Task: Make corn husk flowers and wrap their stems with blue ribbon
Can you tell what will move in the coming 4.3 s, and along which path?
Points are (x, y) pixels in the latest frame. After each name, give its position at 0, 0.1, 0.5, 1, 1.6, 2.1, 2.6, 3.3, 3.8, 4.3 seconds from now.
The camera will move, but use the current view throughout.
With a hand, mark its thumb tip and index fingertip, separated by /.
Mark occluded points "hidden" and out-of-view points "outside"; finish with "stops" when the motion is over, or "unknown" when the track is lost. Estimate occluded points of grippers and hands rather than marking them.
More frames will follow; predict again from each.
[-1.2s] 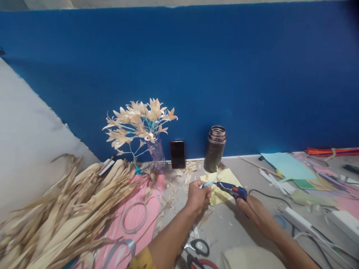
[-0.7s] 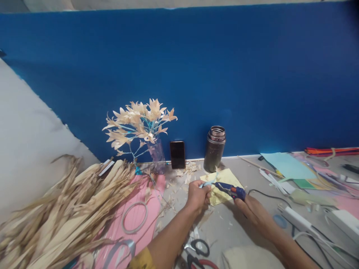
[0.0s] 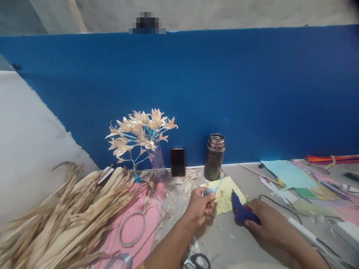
corn husk flower with blue ribbon stem: (216, 188) (219, 190) (240, 209) (243, 211) (243, 209) (238, 204) (242, 208) (242, 207) (238, 208) (198, 192)
left hand: (219, 194)/(212, 194) (223, 198)/(215, 197) (240, 217)/(235, 218) (241, 214)/(238, 220) (242, 213)/(239, 219) (237, 213)/(232, 215) (238, 212)/(234, 217) (236, 216)/(234, 214) (230, 215)/(226, 217) (206, 190)/(201, 194)

